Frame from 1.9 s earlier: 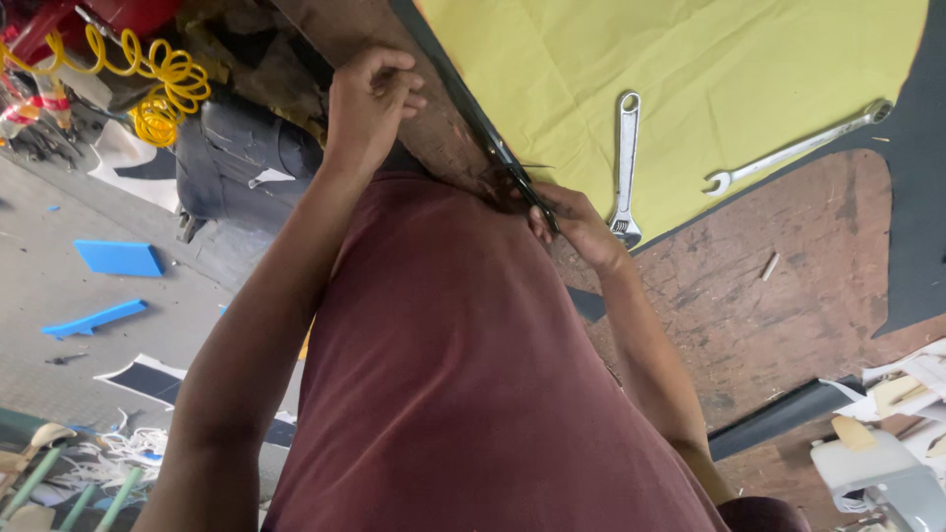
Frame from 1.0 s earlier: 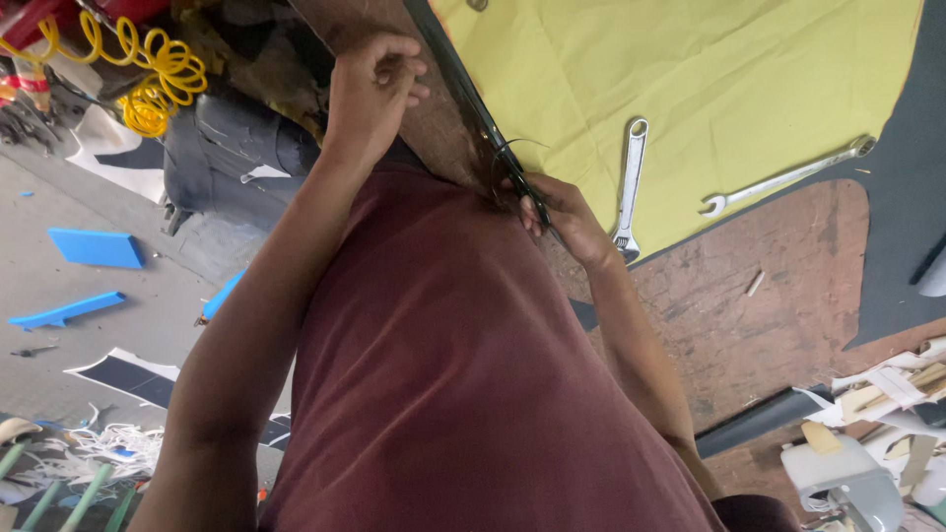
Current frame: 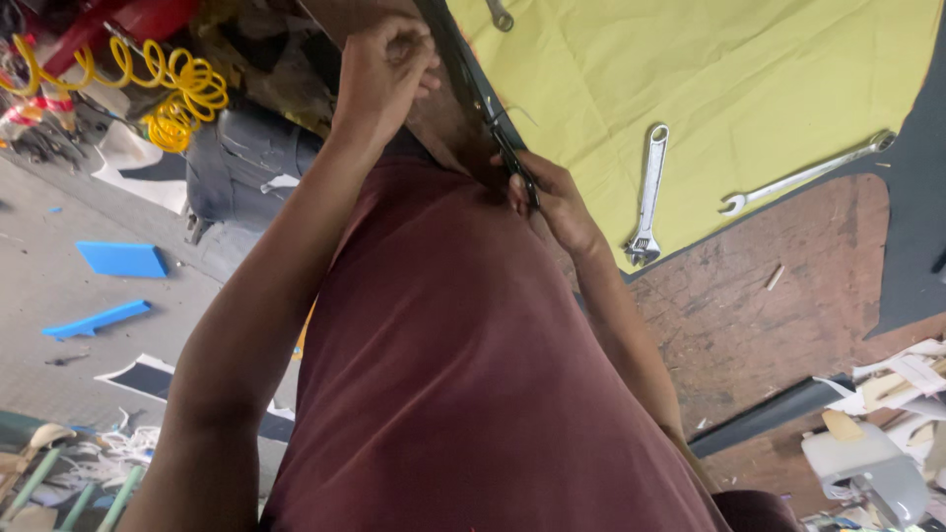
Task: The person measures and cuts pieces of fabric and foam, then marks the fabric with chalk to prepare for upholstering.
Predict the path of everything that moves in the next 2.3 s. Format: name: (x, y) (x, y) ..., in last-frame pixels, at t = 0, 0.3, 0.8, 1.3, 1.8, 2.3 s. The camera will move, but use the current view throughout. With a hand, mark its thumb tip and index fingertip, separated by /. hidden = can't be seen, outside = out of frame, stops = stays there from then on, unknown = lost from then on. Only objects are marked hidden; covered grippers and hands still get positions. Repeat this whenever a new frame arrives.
black tailor scissors: (503, 143) (497, 144) (494, 125) (497, 101) (543, 107) (731, 205)
dark fabric offcut: (436, 27) (423, 8) outside outside (263, 46) hidden
left hand: (427, 36)/(426, 25) (426, 14)/(427, 17) (433, 29)/(434, 35) (440, 53)/(443, 58) (222, 113)/(214, 110) (334, 59)/(337, 43)
right hand: (510, 177)/(494, 163) (504, 178)/(488, 163) (503, 165)/(484, 149) (504, 132)/(481, 120) (556, 164)/(526, 143) (715, 240)/(696, 211)

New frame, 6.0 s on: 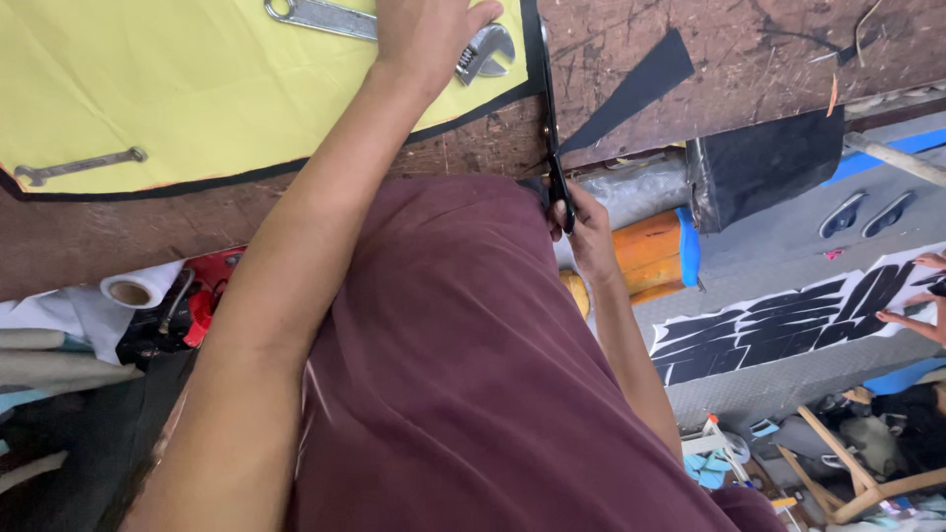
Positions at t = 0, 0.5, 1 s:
black tailor scissors: (554, 148) (554, 136) (532, 39)
right hand: (557, 200)/(545, 182) (557, 189)/(545, 171) (539, 85)/(520, 75)

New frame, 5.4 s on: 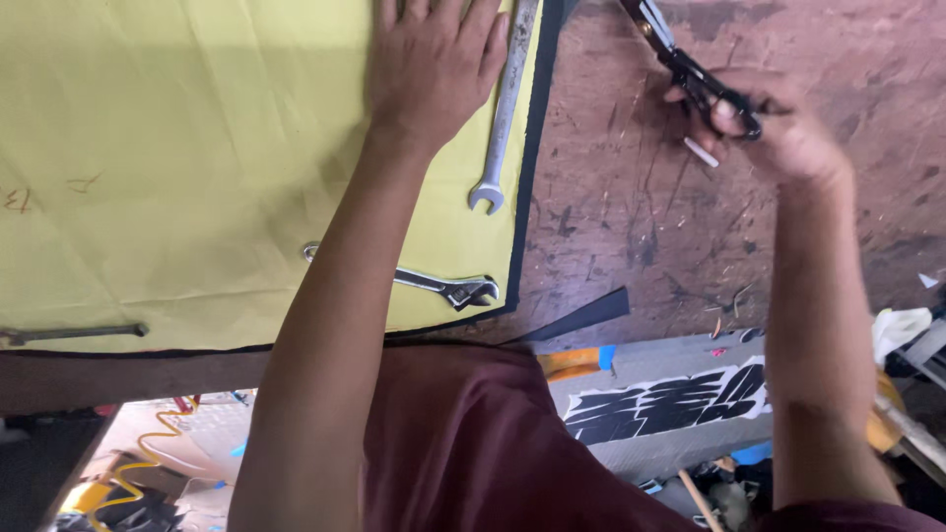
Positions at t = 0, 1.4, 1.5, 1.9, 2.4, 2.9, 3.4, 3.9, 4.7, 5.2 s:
black tailor scissors: (677, 62) outside outside outside outside outside outside outside outside outside
left hand: (495, 19)/outside (499, 36)/outside (499, 37)/outside (503, 44)/outside (498, 31)/outside (497, 11)/outside outside outside outside outside
right hand: (720, 112)/(687, 101) outside outside outside outside outside outside outside outside outside

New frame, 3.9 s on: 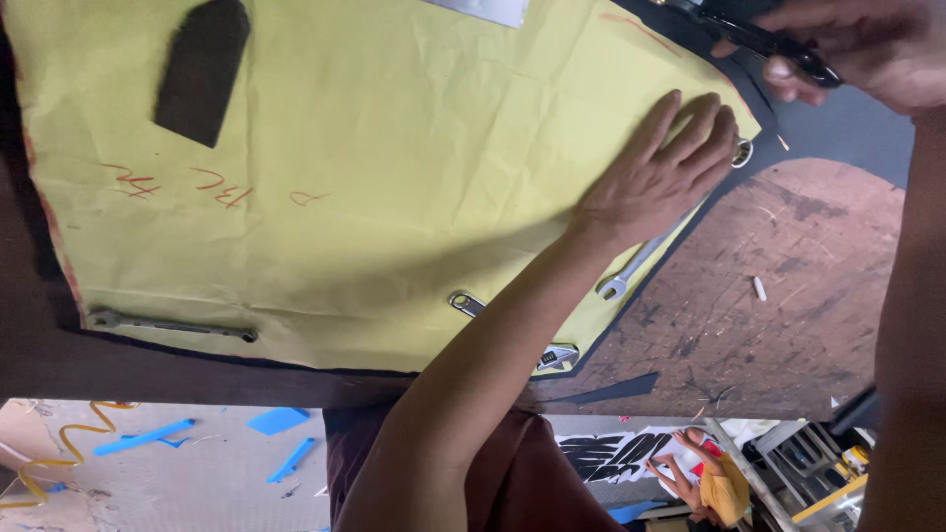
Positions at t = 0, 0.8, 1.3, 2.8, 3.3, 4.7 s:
black tailor scissors: (739, 30) outside outside outside (837, 63) (486, 265)
left hand: (696, 162)/(727, 122) (683, 154)/(741, 122) (715, 167)/(746, 115) (722, 164)/(771, 121) (776, 185)/(807, 121) (458, 84)/(479, 20)
right hand: (792, 45)/(747, 33) outside (703, 144)/(687, 129) (663, 212)/(656, 199) (860, 128)/(797, 101) (486, 301)/(464, 279)

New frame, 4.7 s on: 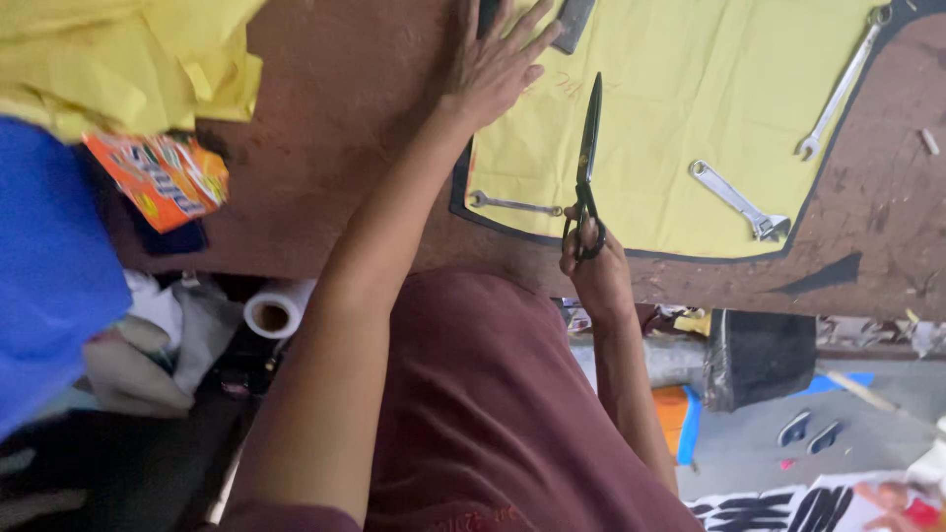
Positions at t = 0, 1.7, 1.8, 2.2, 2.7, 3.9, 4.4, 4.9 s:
black tailor scissors: (585, 185) (630, 161) (630, 161) (630, 161) (630, 161) (501, 289) (474, 302) (462, 290)
long flat metal bar: hidden hidden (628, 73) (502, 86) (493, 135) stops
left hand: (538, 62)/(547, 12) (498, 38)/outside (498, 35)/outside (502, 33)/outside (455, 23)/(458, 4) (461, 210)/(460, 222) stops

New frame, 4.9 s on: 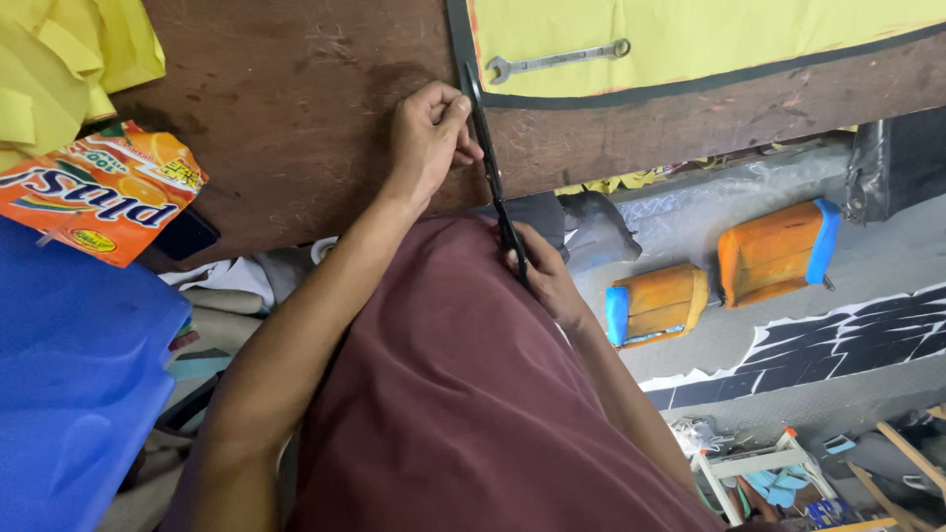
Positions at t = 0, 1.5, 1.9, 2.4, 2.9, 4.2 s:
black tailor scissors: (497, 195) outside outside outside (558, 31) outside
small dark wrench: (557, 59) (557, 59) (557, 59) (557, 59) (557, 59) (579, 56)
thin tapered black fabric strip: (457, 41) outside outside outside (362, 170) hidden
left hand: (466, 99)/(470, 113) (456, 120)/(458, 135) (450, 124)/(456, 138) (423, 153)/(427, 164) (372, 297)/(362, 292) (584, 57)/(582, 38)
right hand: (504, 254)/(495, 231) (526, 12)/(502, 11) outside outside (575, 92)/(553, 85) outside

